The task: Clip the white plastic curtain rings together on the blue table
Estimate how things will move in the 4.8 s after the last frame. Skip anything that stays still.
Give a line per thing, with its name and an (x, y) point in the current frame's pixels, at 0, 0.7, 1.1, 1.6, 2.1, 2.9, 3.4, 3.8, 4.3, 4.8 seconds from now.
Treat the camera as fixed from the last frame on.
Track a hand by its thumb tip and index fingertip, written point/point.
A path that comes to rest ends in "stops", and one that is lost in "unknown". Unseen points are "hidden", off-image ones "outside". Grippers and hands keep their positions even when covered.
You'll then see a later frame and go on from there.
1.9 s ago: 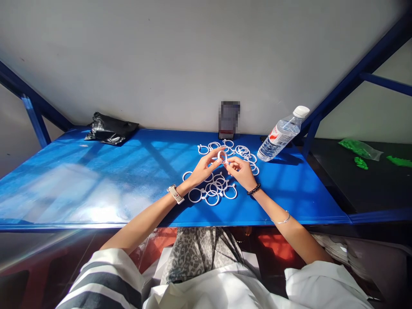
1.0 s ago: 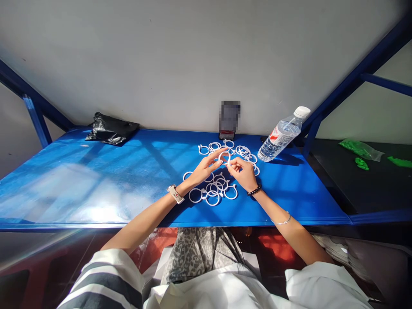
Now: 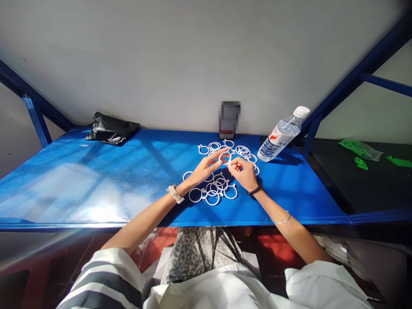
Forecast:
left hand: (224, 161)/(230, 148) (225, 161)/(230, 148) (224, 161)/(227, 148) (225, 160)/(224, 153) (226, 162)/(222, 155) (225, 158)/(221, 156) (224, 159)/(226, 153) stops

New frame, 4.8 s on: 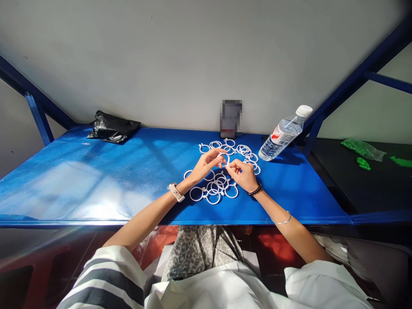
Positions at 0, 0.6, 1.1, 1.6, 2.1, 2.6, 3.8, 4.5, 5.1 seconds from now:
left hand: (224, 157)/(228, 154) (224, 157)/(230, 154) (224, 157)/(230, 154) (224, 157)/(230, 154) (227, 164)/(230, 151) (223, 157)/(224, 159) (218, 154)/(217, 156) stops
right hand: (227, 167)/(230, 171) (227, 167)/(230, 172) (226, 167)/(231, 173) (228, 167)/(231, 172) (229, 166)/(231, 170) (228, 169)/(231, 172) (226, 167)/(220, 167) (225, 165)/(225, 160) (228, 161)/(226, 160)

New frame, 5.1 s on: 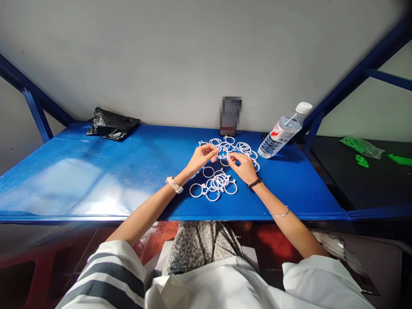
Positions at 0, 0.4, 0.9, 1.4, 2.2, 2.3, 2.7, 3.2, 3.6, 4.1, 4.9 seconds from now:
left hand: (221, 150)/(218, 154) (221, 151)/(222, 148) (227, 162)/(226, 152) stops

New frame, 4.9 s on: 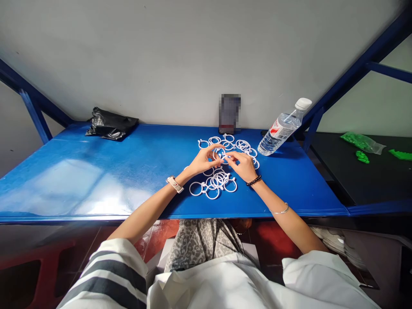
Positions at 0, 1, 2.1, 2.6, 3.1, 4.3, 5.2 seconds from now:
left hand: (226, 161)/(226, 149) (222, 151)/(223, 151) (221, 146)/(220, 159) (222, 147)/(217, 165) (222, 149)/(217, 164) (222, 155)/(216, 159) (224, 161)/(225, 149)

